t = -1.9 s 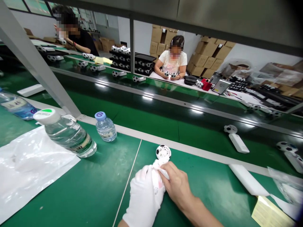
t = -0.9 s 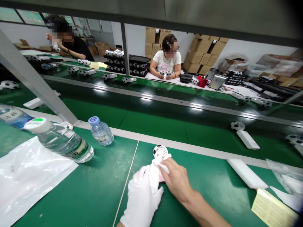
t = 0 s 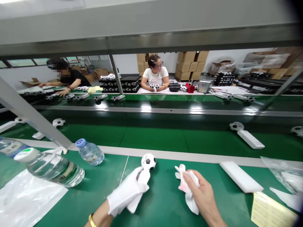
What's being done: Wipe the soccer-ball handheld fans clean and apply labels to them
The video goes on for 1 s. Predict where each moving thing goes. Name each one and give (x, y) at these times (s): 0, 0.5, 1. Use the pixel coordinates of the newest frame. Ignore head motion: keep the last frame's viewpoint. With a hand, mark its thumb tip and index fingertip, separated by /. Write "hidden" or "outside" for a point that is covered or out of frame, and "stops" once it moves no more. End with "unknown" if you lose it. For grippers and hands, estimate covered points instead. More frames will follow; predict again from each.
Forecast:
white soccer-ball handheld fan: (143, 180) (152, 182) (145, 185)
pink-stained white glove rag: (187, 185) (196, 178) (190, 178)
left hand: (148, 186)/(149, 171) (157, 191)/(156, 186) (148, 189)/(154, 178)
right hand: (186, 173)/(185, 178) (196, 175)/(194, 174) (191, 174)/(188, 173)

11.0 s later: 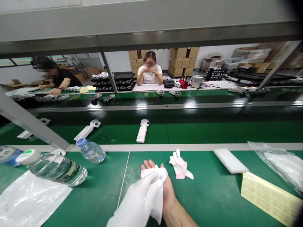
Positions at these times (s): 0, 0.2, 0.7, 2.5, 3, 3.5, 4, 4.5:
white soccer-ball handheld fan: (143, 131) (143, 131) (143, 131) (166, 126) (166, 137) (143, 165) (135, 177) (135, 177)
white wiping cloth: (157, 189) (155, 188) (155, 188) hidden hidden (179, 173) (169, 173) (167, 172)
small clear bottle with blue cap: (91, 151) (91, 151) (91, 151) (91, 151) (91, 151) (91, 151) (91, 151) (103, 151)
left hand: (155, 182)/(157, 177) (147, 186)/(150, 182) (154, 181)/(154, 183) (174, 133)/(167, 122) (167, 132)/(169, 137) (142, 175)/(142, 160) (106, 160)/(82, 156) (113, 147)/(100, 144)

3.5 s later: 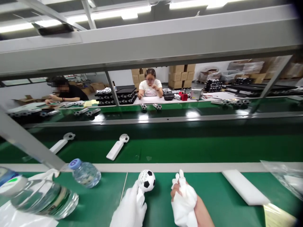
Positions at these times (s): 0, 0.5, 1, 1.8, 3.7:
white soccer-ball handheld fan: (141, 194) (129, 214) stops
white wiping cloth: (184, 204) (173, 204) (170, 204) (161, 210) (189, 206)
small clear bottle with blue cap: (86, 174) (86, 174) (97, 174) (142, 218) (90, 182)
left hand: (141, 205)/(141, 184) (99, 186)/(74, 182) (109, 169)/(96, 165) (133, 219)/(142, 210) (108, 185)/(78, 177)
right hand: (181, 176)/(182, 192) (174, 178)/(175, 193) (170, 180)/(169, 182) (159, 182)/(153, 184) (183, 185)/(182, 178)

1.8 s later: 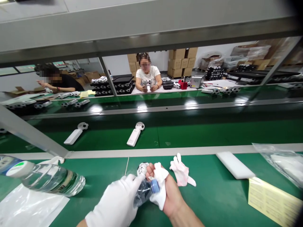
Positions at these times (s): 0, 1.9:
white wiping cloth: (160, 185) (185, 181)
small clear bottle with blue cap: (143, 192) (94, 164)
left hand: (135, 193)/(143, 186) (111, 167)/(82, 161)
right hand: (158, 164)/(153, 165) (180, 165)/(179, 159)

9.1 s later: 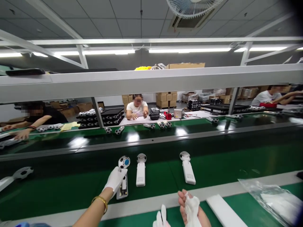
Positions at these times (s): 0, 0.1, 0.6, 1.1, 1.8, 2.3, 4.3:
white soccer-ball handheld fan: (123, 178) (124, 175) (133, 177) stops
white soccer-ball handheld fan: (141, 170) (141, 170) (146, 168) outside outside outside hidden
pink-stained white glove rag: (161, 219) (161, 219) (161, 219) (161, 219) outside outside outside
white wiping cloth: hidden (189, 208) (190, 215) outside outside outside outside
left hand: (127, 169)/(126, 171) (126, 167)/(125, 168) (151, 172)/(142, 158) outside/(122, 226) unknown

